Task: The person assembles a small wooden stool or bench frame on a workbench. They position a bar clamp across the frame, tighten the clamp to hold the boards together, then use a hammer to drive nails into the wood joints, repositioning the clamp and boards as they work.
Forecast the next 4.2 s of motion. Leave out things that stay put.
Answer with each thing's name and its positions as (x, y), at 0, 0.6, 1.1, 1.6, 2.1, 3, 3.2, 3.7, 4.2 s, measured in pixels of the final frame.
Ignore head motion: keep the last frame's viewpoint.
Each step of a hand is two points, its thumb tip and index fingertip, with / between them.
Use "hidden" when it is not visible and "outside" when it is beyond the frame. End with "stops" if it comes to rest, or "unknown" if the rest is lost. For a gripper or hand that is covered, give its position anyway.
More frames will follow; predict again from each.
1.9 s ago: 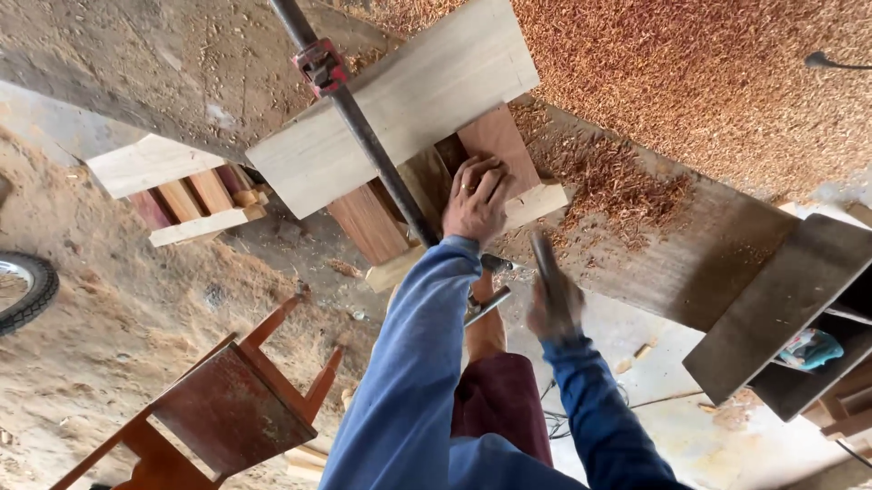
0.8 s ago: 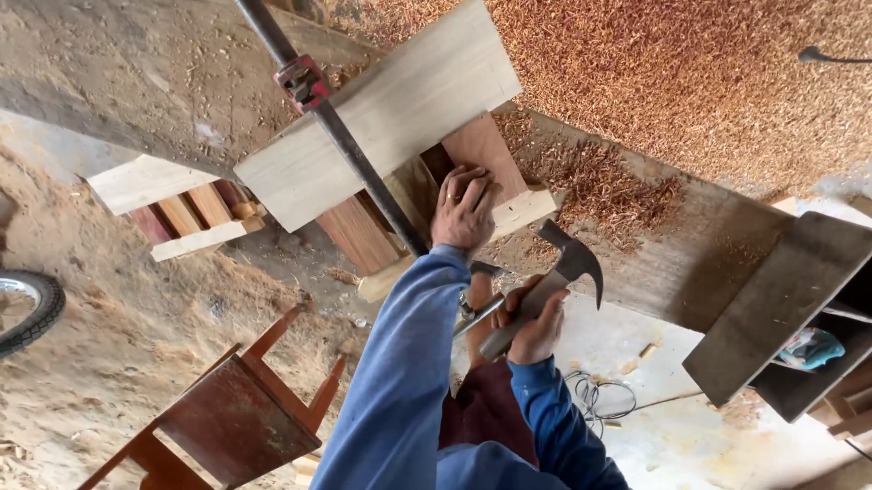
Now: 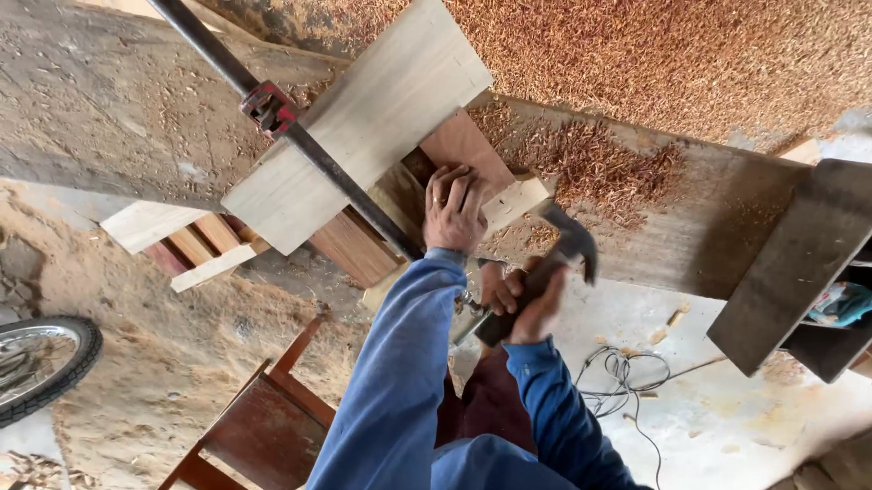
claw hammer: (552, 264) (553, 244) (529, 229) (510, 236) (512, 207) (501, 223) (511, 221) (473, 196) (508, 212)
left hand: (474, 198)/(484, 179) (471, 188)/(482, 174) (478, 197)/(476, 160) (476, 190)/(478, 157) (472, 171)/(452, 138) (469, 171)/(437, 137) stops
right hand: (563, 263)/(523, 268) (527, 269)/(548, 259) (512, 217)/(519, 219) (486, 255)/(509, 231) (458, 168)/(479, 178) (475, 202)/(490, 196) (488, 186)/(500, 181) (426, 162)/(445, 162) (489, 184)/(505, 183)

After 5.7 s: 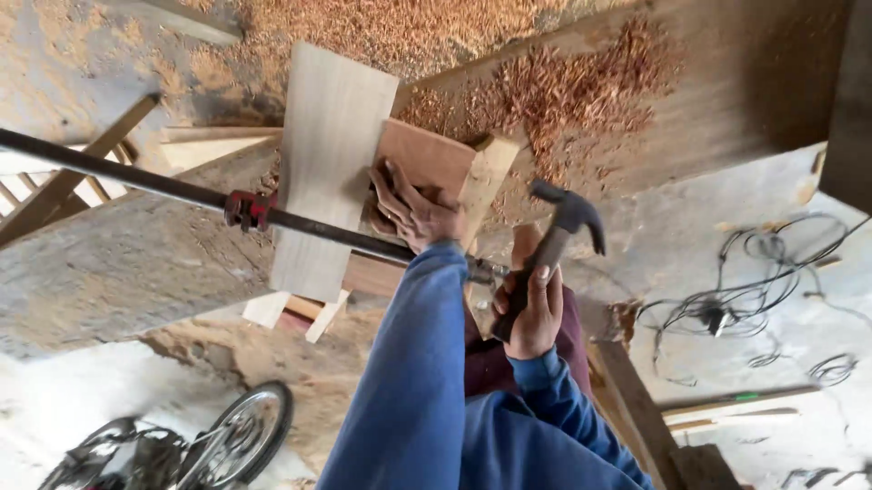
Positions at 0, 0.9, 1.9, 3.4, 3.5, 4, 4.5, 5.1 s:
claw hammer: (553, 242) (519, 228) (526, 223) (582, 274) (588, 278) (558, 241) (517, 221) (530, 233)
right hand: (545, 268)/(529, 267) (508, 255)/(500, 254) (514, 252)/(525, 241) (558, 286)/(544, 261) (563, 277)/(547, 255) (566, 269)/(526, 262) (536, 234)/(498, 251) (533, 259)/(514, 256)

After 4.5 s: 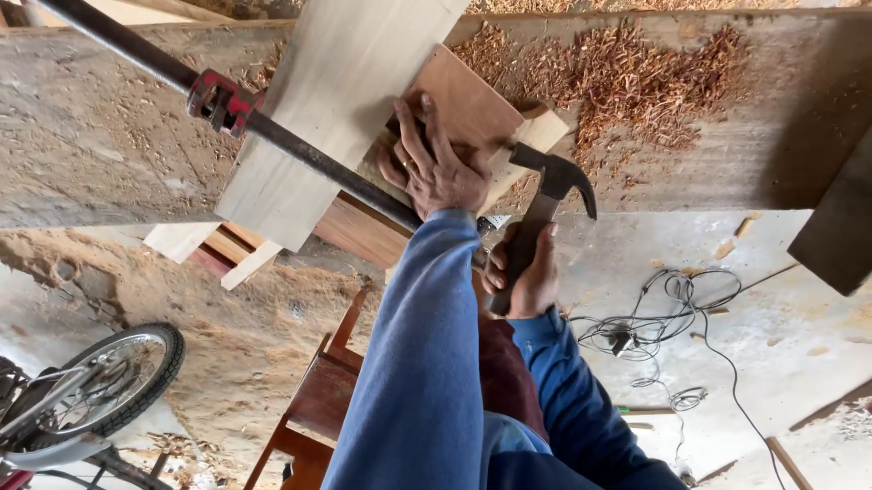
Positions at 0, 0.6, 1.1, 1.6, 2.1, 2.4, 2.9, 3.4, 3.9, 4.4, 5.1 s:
claw hammer: (541, 211) (563, 227) (552, 231) (596, 256) (611, 269) (562, 194) (572, 211) (582, 219) (615, 216) (644, 171) (644, 171)
left hand: (471, 140)/(428, 97) (461, 150)/(426, 99) (457, 149)/(424, 99) (468, 150)/(428, 99) (471, 153)/(432, 99) (467, 150)/(430, 102) (469, 151)/(431, 101) (470, 152)/(432, 97) (470, 151)/(433, 102) (508, 152)/(458, 103) (523, 162)/(465, 98)
right hand: (559, 230)/(510, 239) (565, 257)/(532, 249) (537, 263)/(540, 248) (569, 284)/(575, 240) (569, 278)/(577, 245) (554, 227)/(562, 207) (554, 240)/(563, 224) (563, 253)/(574, 232) (600, 231)/(618, 225) outside outside

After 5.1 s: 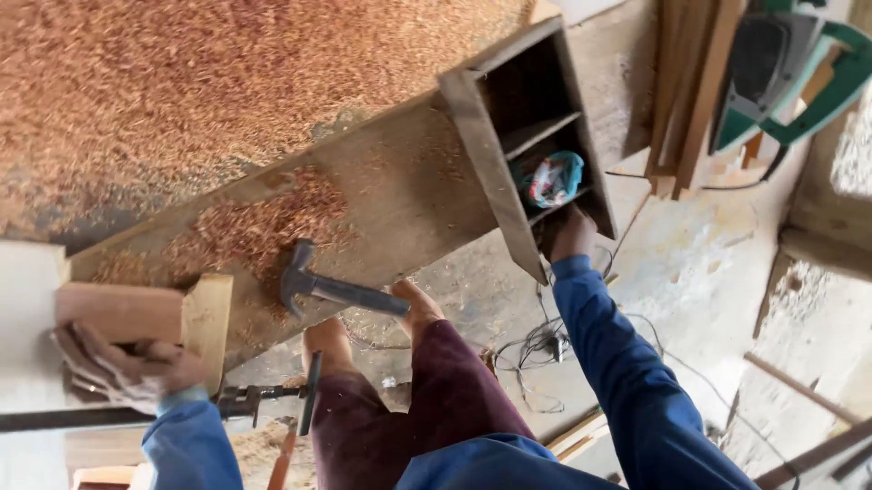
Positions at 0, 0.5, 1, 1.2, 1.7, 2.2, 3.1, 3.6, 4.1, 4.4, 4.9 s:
claw hammer: (331, 289) (331, 289) (331, 289) (331, 289) (323, 294) (322, 308) (37, 347) (51, 342) (40, 323) (35, 334) (67, 313)
small steel nail: hidden hidden (154, 328) (146, 335) hidden hidden hidden hidden hidden hidden (12, 349)
left hand: (147, 352)/(80, 324) (110, 363)/(87, 344) (137, 358)/(99, 359) (143, 360)/(107, 354) (93, 358)/(59, 367) (61, 336)/(42, 339) (32, 338)/(16, 340) (43, 334)/(19, 337) (58, 325)/(34, 326) (86, 321)/(41, 332) (74, 327)/(31, 338)
right hand: (558, 210)/(556, 202) (548, 240)/(545, 233) (167, 326)/(167, 320) (147, 334)/(145, 326) (336, 294)/(334, 277) (334, 335)/(341, 318) (67, 387)/(82, 357) (79, 372)/(82, 343) (70, 365)/(103, 333) (62, 372)/(86, 337) (97, 342)/(117, 322)

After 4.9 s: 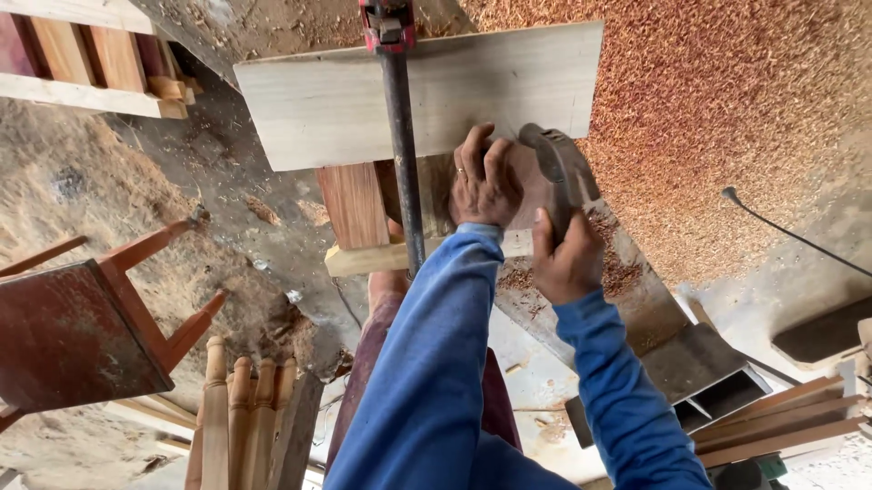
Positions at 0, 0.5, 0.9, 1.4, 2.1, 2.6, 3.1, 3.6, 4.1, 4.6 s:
claw hammer: (560, 184) (593, 183) (569, 196) (621, 229) (582, 200) (600, 238) (553, 183) (568, 175) (554, 169) (551, 170)
left hand: (504, 157)/(506, 138) (501, 160)/(504, 139) (503, 161)/(501, 140) (502, 159)/(501, 139) (504, 163)/(502, 142) (504, 162)/(505, 142) (510, 166)/(503, 141) (511, 222)/(526, 190) (418, 226)/(424, 217) (283, 283)/(297, 281)
right hand: (541, 214)/(555, 220) (560, 217)/(569, 224) (543, 224)/(555, 214) (562, 237)/(566, 231) (549, 221)/(559, 213) (549, 230)/(552, 237) (536, 210)/(552, 206) (536, 201)/(533, 190) (530, 199)/(536, 167) (527, 198)/(533, 167)

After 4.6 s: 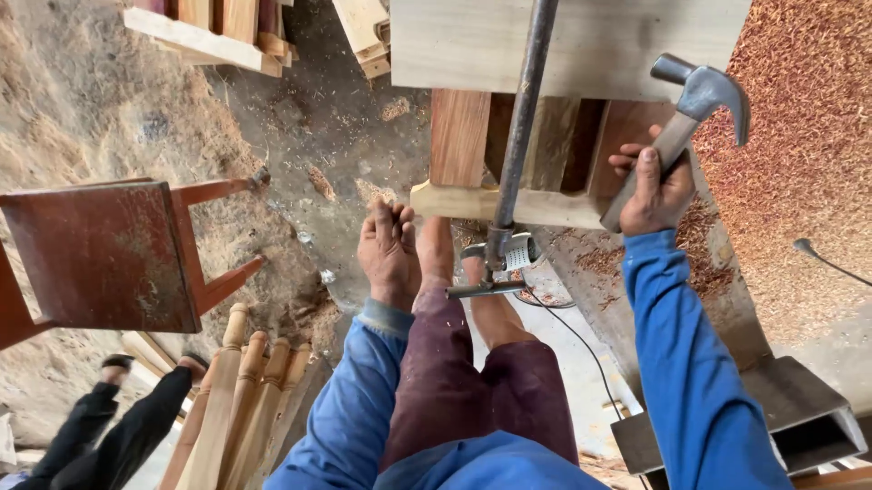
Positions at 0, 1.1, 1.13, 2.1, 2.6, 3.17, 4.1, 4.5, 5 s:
claw hammer: (677, 133) (671, 138) (671, 138) (494, 120) (502, 118) (500, 119) (500, 118) (484, 108) (507, 96)
small steel nail: hidden (477, 79) (477, 79) (468, 77) (466, 80) (465, 78) (464, 77) (457, 79) (461, 72)
left hand: (375, 207)/(388, 209) (474, 77)/(468, 65) (475, 76)/(469, 64) (461, 83)/(458, 70) (459, 84)/(456, 69) (446, 87)/(453, 70) (452, 78)/(454, 66) (450, 80)/(455, 67) (446, 79)/(451, 60)
right hand: (653, 151)/(657, 128) (644, 147)/(655, 134) (643, 145)/(654, 133) (466, 153)/(496, 142) (466, 149)/(492, 145) (465, 152)/(475, 170) (465, 150)/(477, 158) (461, 142)/(483, 139) (468, 143)/(483, 141)

